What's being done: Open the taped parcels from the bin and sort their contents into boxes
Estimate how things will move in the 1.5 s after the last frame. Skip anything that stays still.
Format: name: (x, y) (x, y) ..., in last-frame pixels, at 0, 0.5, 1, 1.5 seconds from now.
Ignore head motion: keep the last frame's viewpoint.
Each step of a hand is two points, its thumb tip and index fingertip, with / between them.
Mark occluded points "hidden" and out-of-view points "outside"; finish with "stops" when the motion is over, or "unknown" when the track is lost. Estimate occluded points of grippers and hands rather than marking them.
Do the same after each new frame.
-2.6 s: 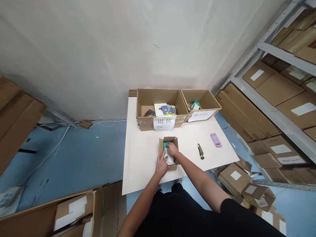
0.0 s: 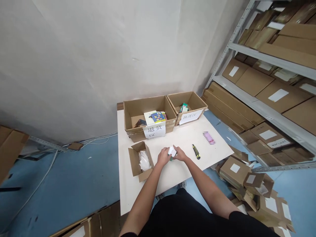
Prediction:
right hand: (172, 159)/(172, 146) (171, 160)/(174, 149) (174, 154)/(174, 149) (173, 157)/(173, 153)

